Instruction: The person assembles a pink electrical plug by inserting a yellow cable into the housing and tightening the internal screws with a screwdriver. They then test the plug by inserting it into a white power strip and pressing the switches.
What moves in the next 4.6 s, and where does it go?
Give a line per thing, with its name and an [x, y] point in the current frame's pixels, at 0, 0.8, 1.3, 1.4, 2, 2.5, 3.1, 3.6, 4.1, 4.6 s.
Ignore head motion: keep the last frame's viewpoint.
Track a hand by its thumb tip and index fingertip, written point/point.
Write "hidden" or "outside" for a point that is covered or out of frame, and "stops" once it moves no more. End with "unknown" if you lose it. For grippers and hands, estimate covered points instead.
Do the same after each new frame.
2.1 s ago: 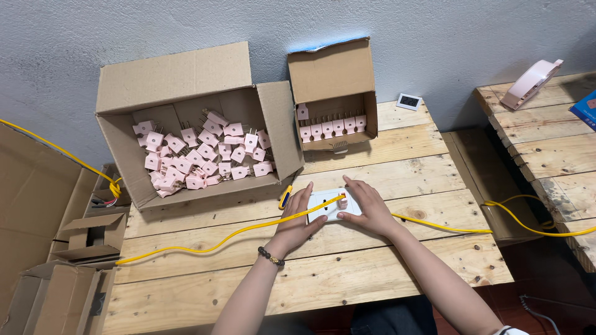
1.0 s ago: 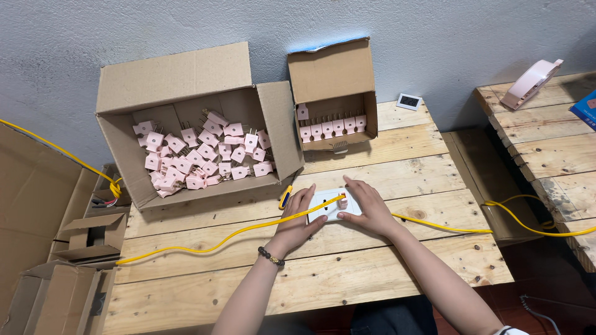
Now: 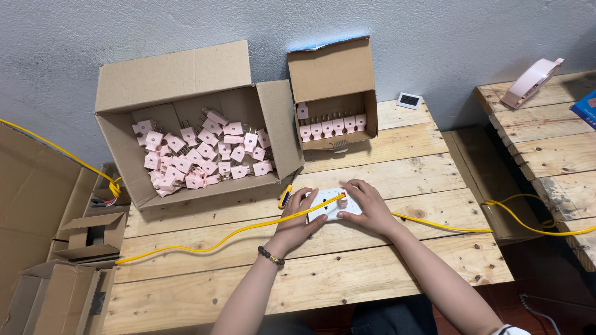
white power strip: [333, 204] [333, 205] [333, 205] [333, 204] [333, 204] [334, 206] [335, 206] [409, 171] [406, 156] [410, 158]
pink plug housing: [343, 201] [343, 201] [343, 201] [343, 201] [343, 201] [343, 201] [324, 217] [318, 199] [329, 200] [329, 195]
yellow cable: [228, 237] [228, 237] [228, 237] [228, 237] [228, 237] [228, 237] [220, 261] [221, 259] [221, 250] [222, 248]
left hand: [326, 217]/[316, 192] [325, 218]/[316, 192] [325, 217]/[315, 192] [325, 217]/[315, 192] [326, 217]/[313, 186] [326, 218]/[328, 194] [326, 224]/[323, 210] [321, 209]/[321, 197] [322, 208]/[320, 194] [322, 206]/[319, 199]
right hand: [338, 215]/[340, 187] [338, 215]/[339, 187] [338, 215]/[339, 187] [338, 215]/[338, 186] [339, 214]/[341, 181] [335, 226]/[341, 188] [334, 224]/[344, 189] [402, 184]/[436, 169] [398, 169]/[431, 158] [329, 189]/[327, 210]

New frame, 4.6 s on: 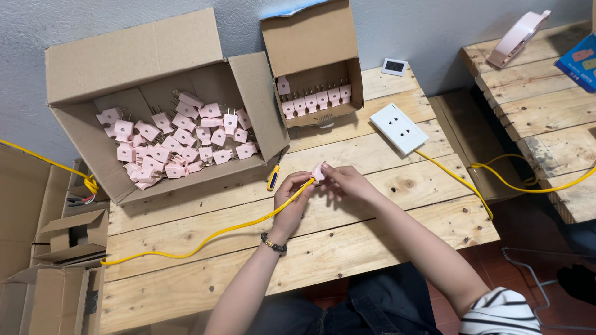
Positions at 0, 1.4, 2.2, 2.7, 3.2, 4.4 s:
pink plug housing: [319, 172] [331, 159] stops
yellow cable: [213, 236] [224, 223] stops
yellow and blue screwdriver: [274, 176] [300, 179] [294, 179] [293, 181] [290, 180] [288, 178]
left hand: [313, 184]/[310, 177] [299, 185]/[299, 175] [289, 180]/[292, 176] [284, 176]/[293, 184] [295, 182]/[293, 168] [292, 182]/[292, 166]
right hand: [319, 166]/[318, 187] [338, 151]/[324, 147] [330, 162]/[326, 152] stops

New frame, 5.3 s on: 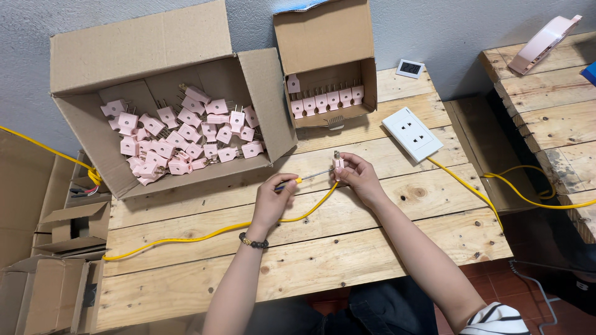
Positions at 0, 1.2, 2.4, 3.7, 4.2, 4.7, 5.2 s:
yellow and blue screwdriver: [293, 182] [296, 188] [301, 192] [297, 183] stops
left hand: [295, 181]/[298, 178] [300, 187]/[303, 183] [302, 189]/[305, 191] [297, 190]/[305, 183] [299, 186]/[299, 173] [292, 181]/[299, 180] [297, 184]/[299, 180]
right hand: [335, 169]/[335, 156] [336, 162]/[338, 159] [334, 169]/[347, 164] [340, 167]/[334, 154] [337, 171]/[338, 152] stops

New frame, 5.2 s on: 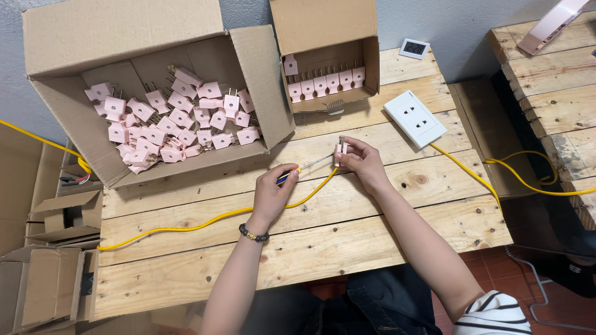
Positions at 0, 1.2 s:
pink plug housing: [341, 153] [360, 145]
right hand: [335, 156]/[340, 139] [348, 148]/[361, 132]

